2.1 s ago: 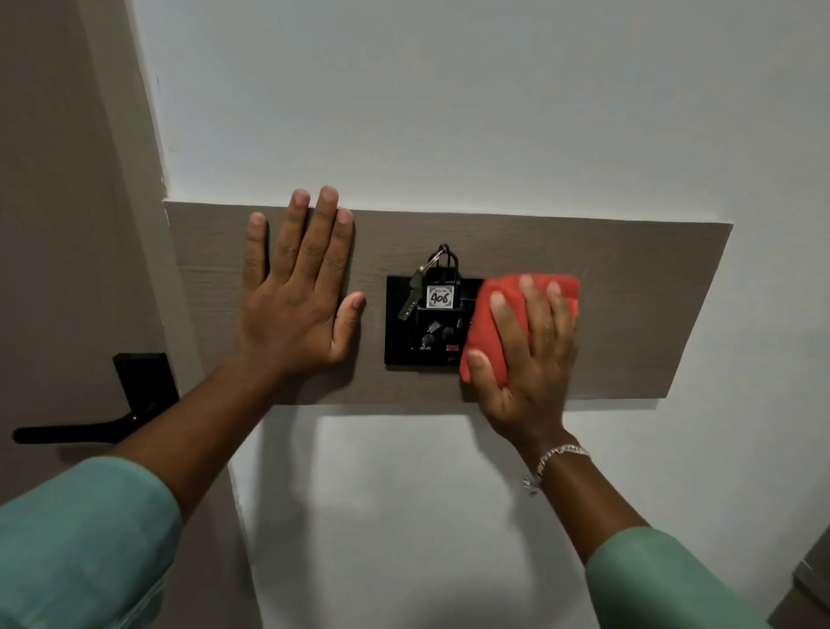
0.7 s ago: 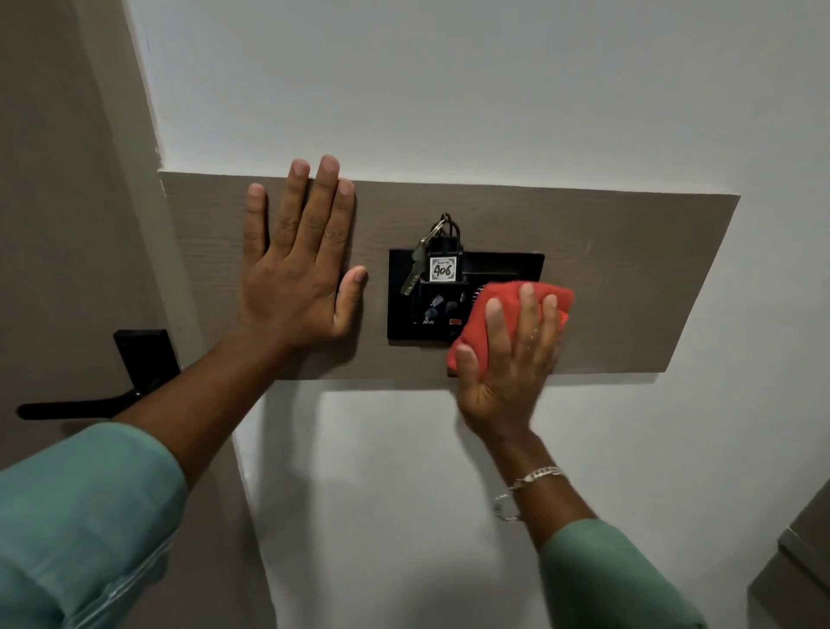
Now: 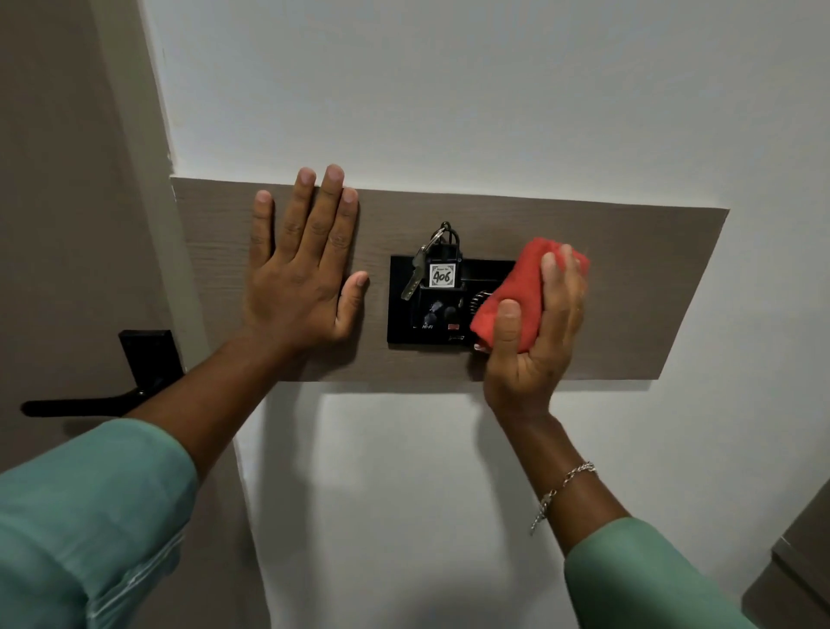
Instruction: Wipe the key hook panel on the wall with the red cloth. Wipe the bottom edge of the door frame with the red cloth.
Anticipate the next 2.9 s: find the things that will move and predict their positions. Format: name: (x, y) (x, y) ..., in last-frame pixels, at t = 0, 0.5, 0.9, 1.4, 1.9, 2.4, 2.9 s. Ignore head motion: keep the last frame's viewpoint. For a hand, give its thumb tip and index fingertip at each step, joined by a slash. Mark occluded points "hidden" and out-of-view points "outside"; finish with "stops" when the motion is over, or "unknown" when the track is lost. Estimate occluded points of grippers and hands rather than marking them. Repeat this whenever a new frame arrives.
red cloth: (527, 296) (460, 301) (459, 297) (481, 303) (512, 298) (692, 362) outside
left hand: (360, 262)/(341, 184) (360, 264)/(338, 184) (361, 265)/(338, 186) (360, 267)/(340, 187) (483, 300)/(461, 262) (669, 333)/(669, 325) outside
right hand: (511, 293)/(544, 251) (407, 318)/(434, 269) (406, 321)/(429, 269) (441, 343)/(451, 291) (475, 338)/(506, 263) (693, 350)/(688, 324) outside

